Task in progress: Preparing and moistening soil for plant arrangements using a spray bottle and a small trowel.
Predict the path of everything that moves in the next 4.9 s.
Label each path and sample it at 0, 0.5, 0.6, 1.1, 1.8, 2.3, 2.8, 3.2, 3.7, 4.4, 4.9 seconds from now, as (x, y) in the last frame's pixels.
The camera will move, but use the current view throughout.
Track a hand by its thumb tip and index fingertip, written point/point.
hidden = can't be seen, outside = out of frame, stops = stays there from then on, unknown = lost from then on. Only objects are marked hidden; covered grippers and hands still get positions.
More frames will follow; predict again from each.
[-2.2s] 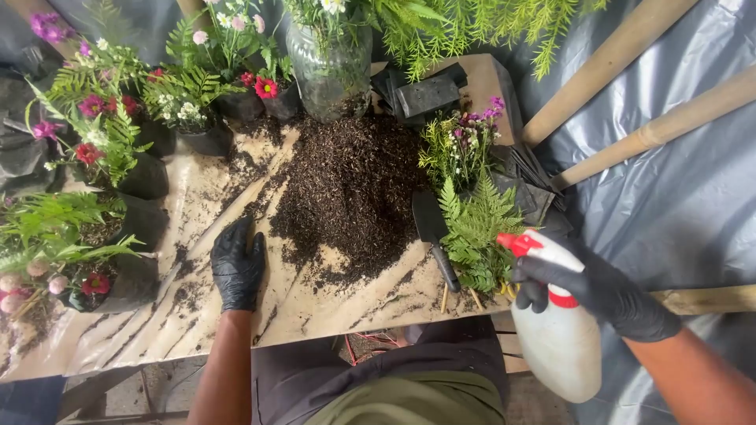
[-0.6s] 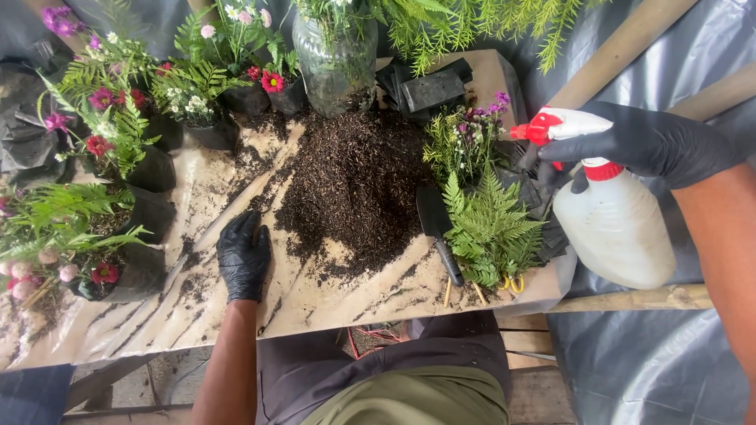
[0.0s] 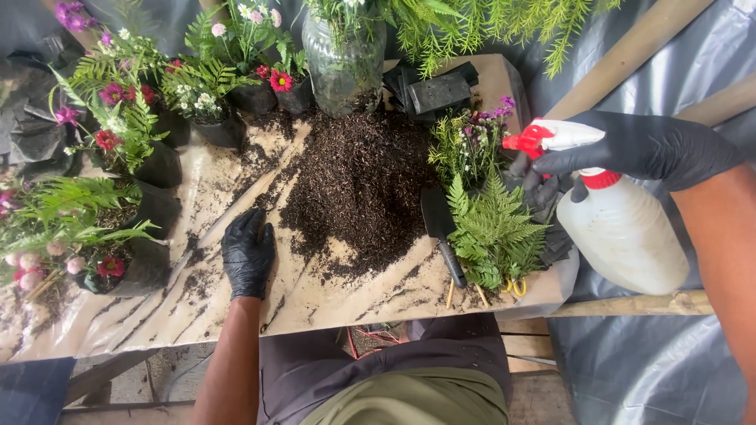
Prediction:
white spray bottle with red nozzle: (614, 215) (614, 229) (614, 237) (580, 217) (565, 232) (540, 251) (549, 255) (532, 260) (540, 286) (529, 274) (528, 273)
right hand: (534, 172)/(510, 175) (535, 198)/(507, 166) (530, 213)/(500, 190) (511, 172)/(516, 190) (499, 202)/(480, 181) (487, 214)/(473, 201) (491, 214)/(497, 223) (481, 228)/(479, 221) (470, 248)/(476, 250) (469, 239)/(471, 232) (472, 225)/(476, 222)

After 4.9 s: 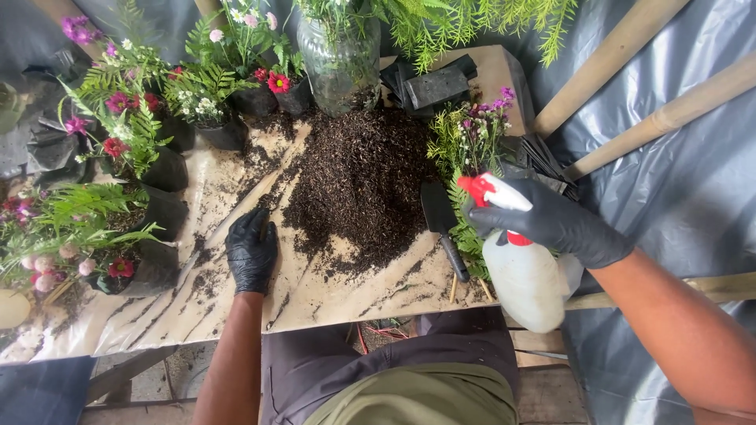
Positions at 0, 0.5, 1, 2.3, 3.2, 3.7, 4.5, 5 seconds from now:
white spray bottle with red nozzle: (522, 260) (502, 224) (486, 233) (473, 252) (457, 279) (486, 251) (527, 235) (470, 274)
right hand: (464, 214)/(470, 211) (501, 204)/(521, 144) (473, 210)/(504, 163) (452, 229)/(463, 198) (431, 248)/(434, 246) (472, 207)/(490, 171) (576, 170)/(591, 130) (438, 223)/(429, 199)

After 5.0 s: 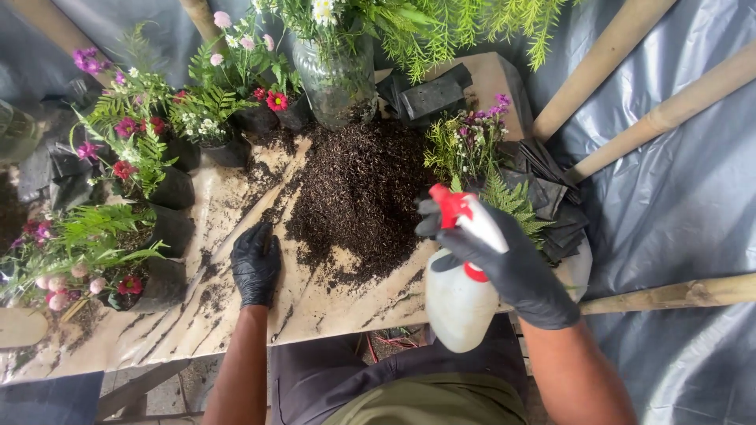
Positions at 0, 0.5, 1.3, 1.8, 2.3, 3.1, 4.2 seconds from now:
white spray bottle with red nozzle: (464, 281) (430, 273) (394, 264) (390, 260) (378, 267) (363, 274) (383, 270)
right hand: (430, 231)/(422, 207) (394, 225)/(396, 213) (350, 233)/(352, 198) (336, 229)/(343, 216) (330, 257)/(341, 250) (326, 289)/(334, 271) (350, 276)/(352, 263)

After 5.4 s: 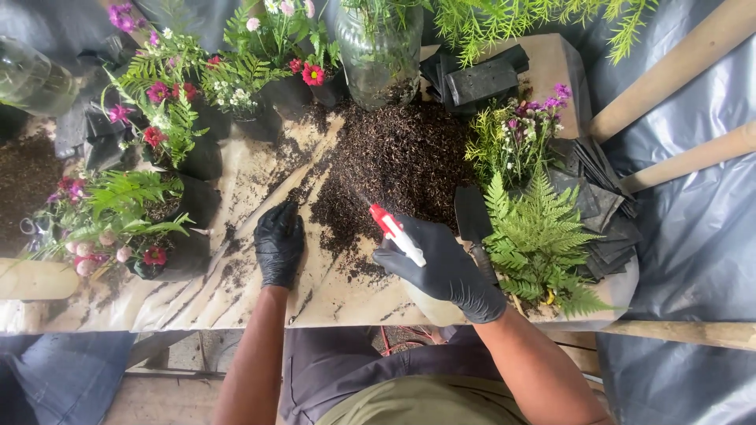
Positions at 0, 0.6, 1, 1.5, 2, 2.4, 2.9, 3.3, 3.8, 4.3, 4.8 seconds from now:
white spray bottle with red nozzle: (419, 266) (412, 270) (419, 266) (423, 266) (408, 287) (413, 288) (411, 282) (397, 296) (398, 286) (316, 249) (379, 236)
right hand: (373, 257)/(382, 254) (359, 262)/(370, 252) (372, 237)/(383, 237) (378, 239)/(385, 238) (363, 302)/(362, 268) (373, 306)/(369, 274) (371, 292)/(378, 278) (361, 314)/(369, 294) (360, 305)/(359, 278) (265, 228)/(265, 207) (367, 198)/(369, 162)

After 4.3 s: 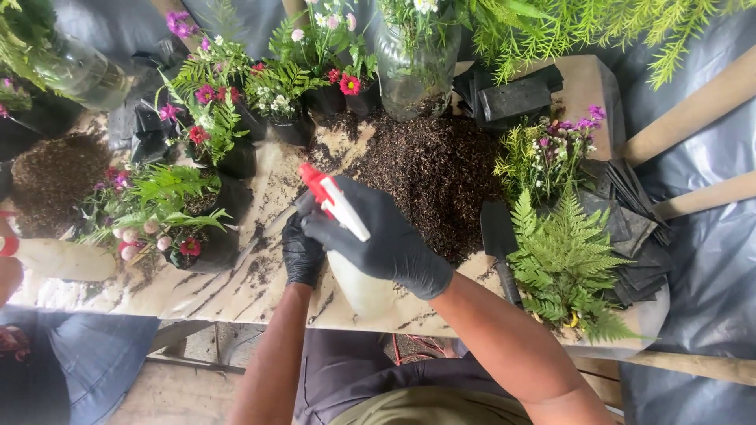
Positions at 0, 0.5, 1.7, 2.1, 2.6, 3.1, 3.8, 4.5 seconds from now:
white spray bottle with red nozzle: (352, 250) (410, 243) (511, 257) (549, 264) (555, 261) (528, 270) (483, 303) (453, 300)
right hand: (307, 227)/(308, 207) (401, 205)/(404, 171) (527, 197)/(527, 177) (585, 208)/(576, 197) (582, 199)/(575, 193) (532, 210)/(524, 193) (460, 243)/(463, 218) (425, 249)/(427, 236)

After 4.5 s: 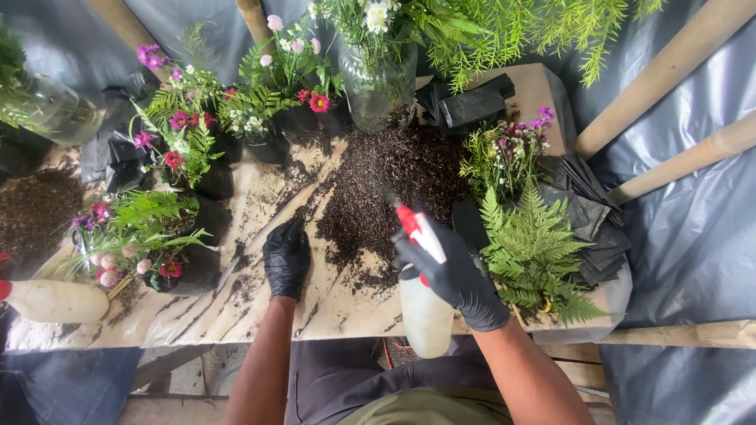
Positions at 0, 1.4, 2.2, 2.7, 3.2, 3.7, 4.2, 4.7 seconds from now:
white spray bottle with red nozzle: (425, 289) (428, 254) (459, 236) (477, 231) (521, 169) (520, 241) (526, 261) (532, 263)
right hand: (394, 243)/(397, 232) (419, 212)/(425, 198) (469, 186)/(473, 172) (496, 179)/(491, 179) (539, 86)/(533, 106) (497, 169)/(505, 162) (508, 204)/(512, 199) (516, 213)/(524, 201)

